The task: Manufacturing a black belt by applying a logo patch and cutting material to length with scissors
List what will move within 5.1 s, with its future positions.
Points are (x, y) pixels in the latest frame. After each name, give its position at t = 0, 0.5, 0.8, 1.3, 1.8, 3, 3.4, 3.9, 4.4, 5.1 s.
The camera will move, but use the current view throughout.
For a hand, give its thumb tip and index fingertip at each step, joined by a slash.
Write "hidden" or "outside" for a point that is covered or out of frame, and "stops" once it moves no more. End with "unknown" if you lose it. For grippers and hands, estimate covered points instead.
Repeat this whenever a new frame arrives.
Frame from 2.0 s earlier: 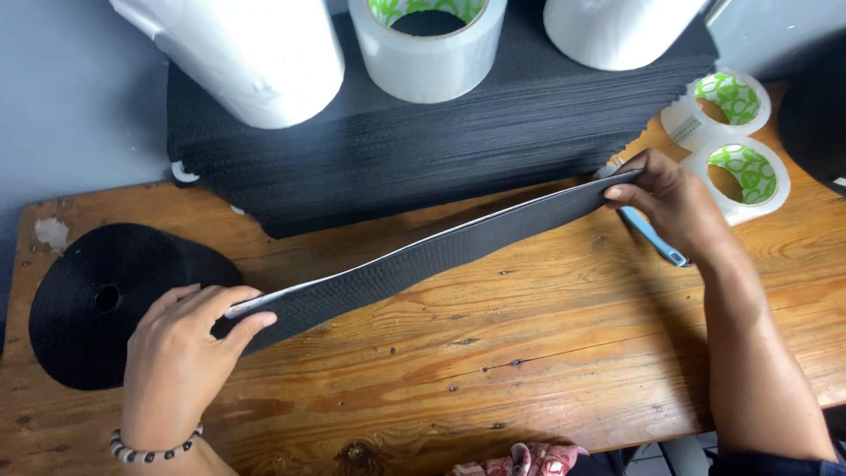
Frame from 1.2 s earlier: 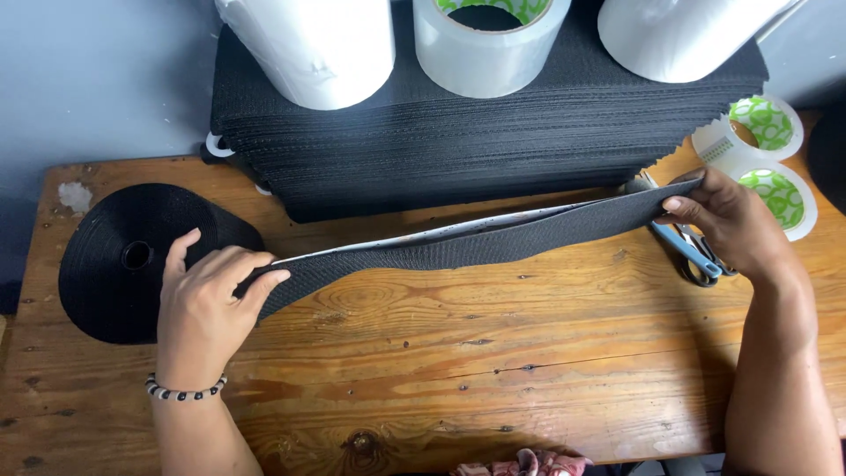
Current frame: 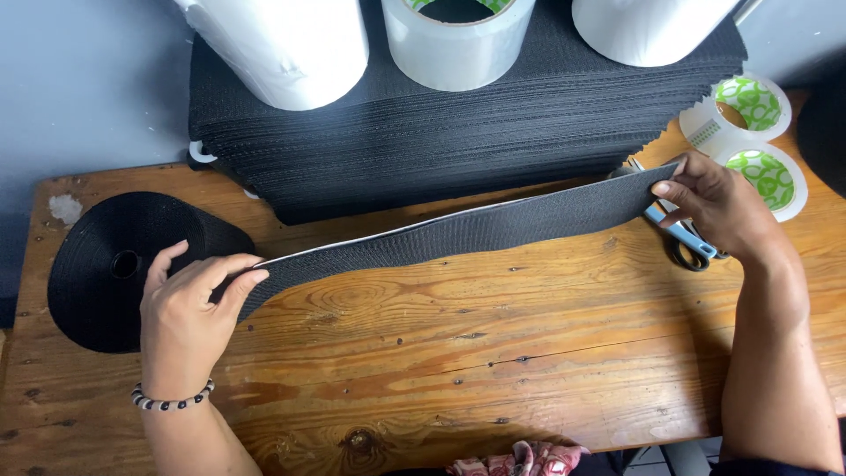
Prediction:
roll of black webbing: (135, 270) (142, 269) (114, 259) stops
black strip with logo: (471, 229) (466, 230) (466, 243) (465, 227) (468, 229) (471, 230) (474, 229) (476, 229) (475, 228) (446, 285)
left hand: (260, 272)/(257, 265) (185, 298)/(188, 254) (169, 253)/(141, 221) (289, 310)/(272, 250) (263, 264)/(263, 259) (263, 261)/(263, 262) (264, 264)/(266, 265) (267, 265)/(262, 264) (265, 265)/(263, 272) (273, 357)/(273, 357)
right hand: (656, 187)/(672, 193) (661, 189)/(664, 193) (660, 187)/(657, 190) (659, 187)/(667, 195) (662, 194)/(670, 200) (659, 193)/(666, 196) (662, 190)/(667, 193) (664, 188)/(672, 193) (664, 190)/(671, 193) (668, 239)/(655, 234)

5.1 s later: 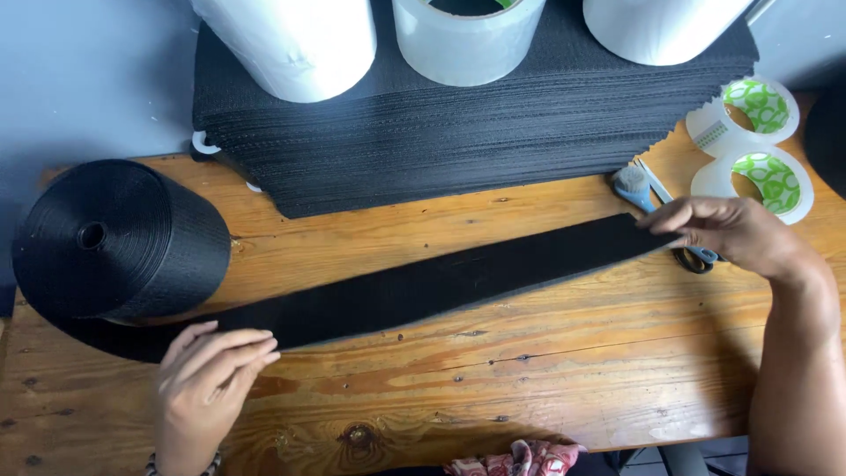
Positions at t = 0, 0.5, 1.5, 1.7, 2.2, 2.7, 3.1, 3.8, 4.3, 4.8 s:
roll of black webbing: (119, 241) (119, 241) (95, 250) (90, 235) (82, 237) (110, 238) stops
black strip with logo: (449, 282) (462, 287) (466, 286) (466, 286) (465, 287) (465, 283) (465, 284) (453, 293) stops
left hand: (274, 350)/(274, 350) (294, 369)/(292, 362) (177, 248)/(123, 206) (179, 246)/(116, 188) (188, 240)/(126, 190) (382, 348)/(385, 266) (380, 352)/(384, 271) (361, 360)/(373, 277) stops
right hand: (673, 240)/(660, 235) (645, 252)/(628, 250) (634, 253)/(621, 229) (635, 251)/(622, 229) (636, 252)/(624, 228) (636, 251)/(626, 227) (634, 250)/(630, 229) (635, 249)/(639, 237) (629, 253)/(635, 240) (635, 248)/(634, 239)

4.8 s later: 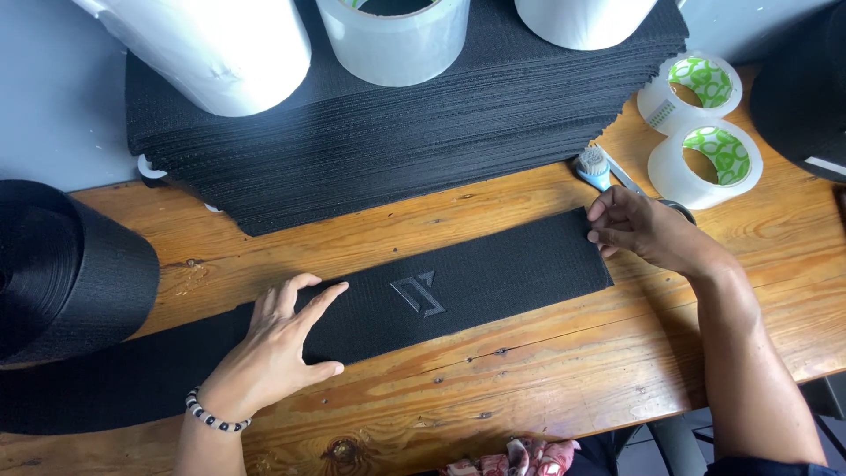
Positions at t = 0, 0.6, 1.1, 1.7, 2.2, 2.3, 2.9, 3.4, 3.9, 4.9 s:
right hand: (597, 230)/(595, 221) (601, 232)/(594, 220) (606, 215)/(601, 214) (599, 231)/(598, 245) (594, 243)/(608, 252) (593, 241)/(608, 252) (594, 236)/(606, 251) (608, 236)/(602, 252) (603, 233)/(605, 252) (592, 241)/(609, 256)

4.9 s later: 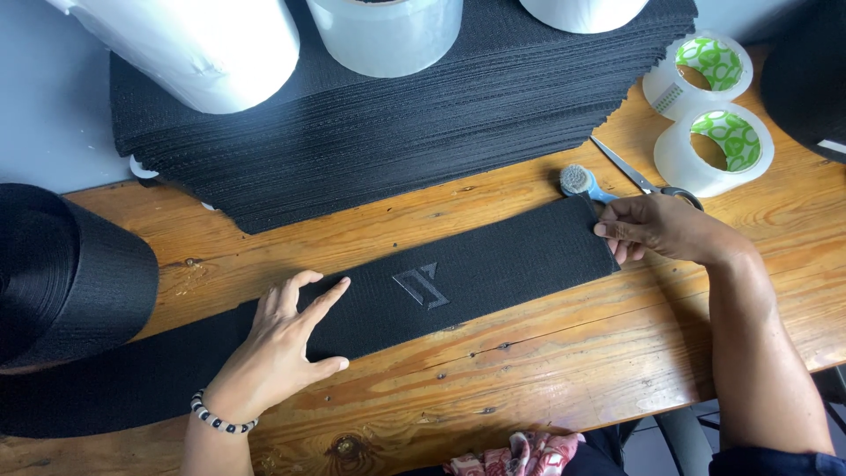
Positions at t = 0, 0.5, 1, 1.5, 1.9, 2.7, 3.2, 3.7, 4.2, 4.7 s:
small blue brush: (592, 189) (592, 189) (592, 189) (585, 182) (593, 170) (619, 171) stops
right hand: (597, 231)/(614, 246) (609, 223)/(609, 240) (605, 218)/(610, 241) (609, 191)/(592, 199) (597, 182)/(598, 162) (601, 218)/(607, 239) (597, 220)/(611, 243) (606, 212)/(605, 235) (593, 213)/(612, 239) (596, 214)/(613, 238)

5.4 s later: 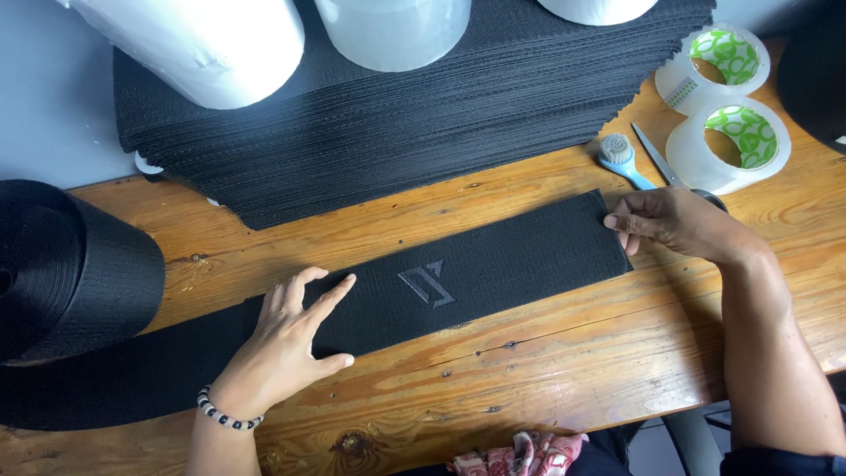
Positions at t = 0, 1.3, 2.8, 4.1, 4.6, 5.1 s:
black strip with logo: (431, 286) (431, 285) (471, 266) (474, 269) (478, 271) (471, 262)
left hand: (346, 362)/(352, 279) (346, 362)/(352, 278) (388, 342)/(386, 271) (399, 342)/(373, 248) (401, 343)/(374, 251) (400, 341)/(374, 243)
right hand: (610, 225)/(623, 239) (604, 226)/(629, 245) (645, 208)/(664, 226) (407, 286)/(393, 266) (415, 284)/(400, 267) (404, 283)/(389, 264)

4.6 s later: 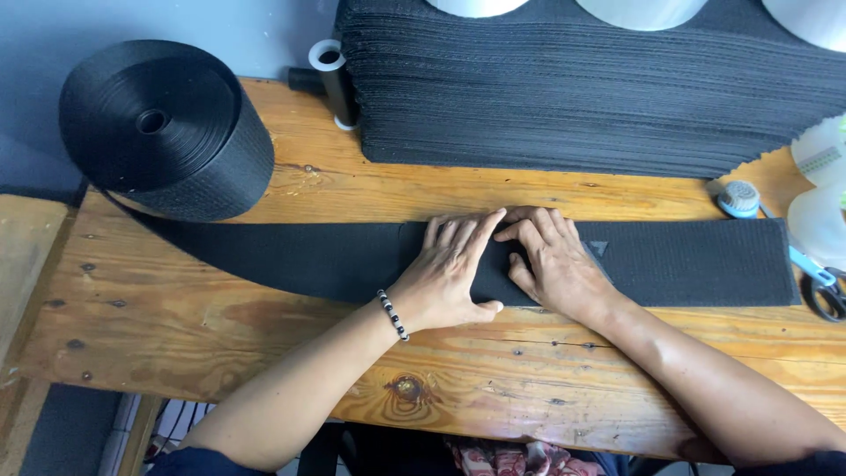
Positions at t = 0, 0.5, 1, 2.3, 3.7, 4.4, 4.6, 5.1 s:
left hand: (491, 311)/(499, 212) (497, 305)/(510, 203) (496, 309)/(508, 205) (391, 207)/(374, 140) (400, 229)/(402, 202) (408, 250)/(415, 231) (407, 250)/(416, 230) (401, 243)/(401, 230)
right hand: (513, 262)/(505, 241) (511, 255)/(502, 232) (507, 261)/(502, 234) (486, 278)/(487, 233) (498, 277)/(502, 239) stops

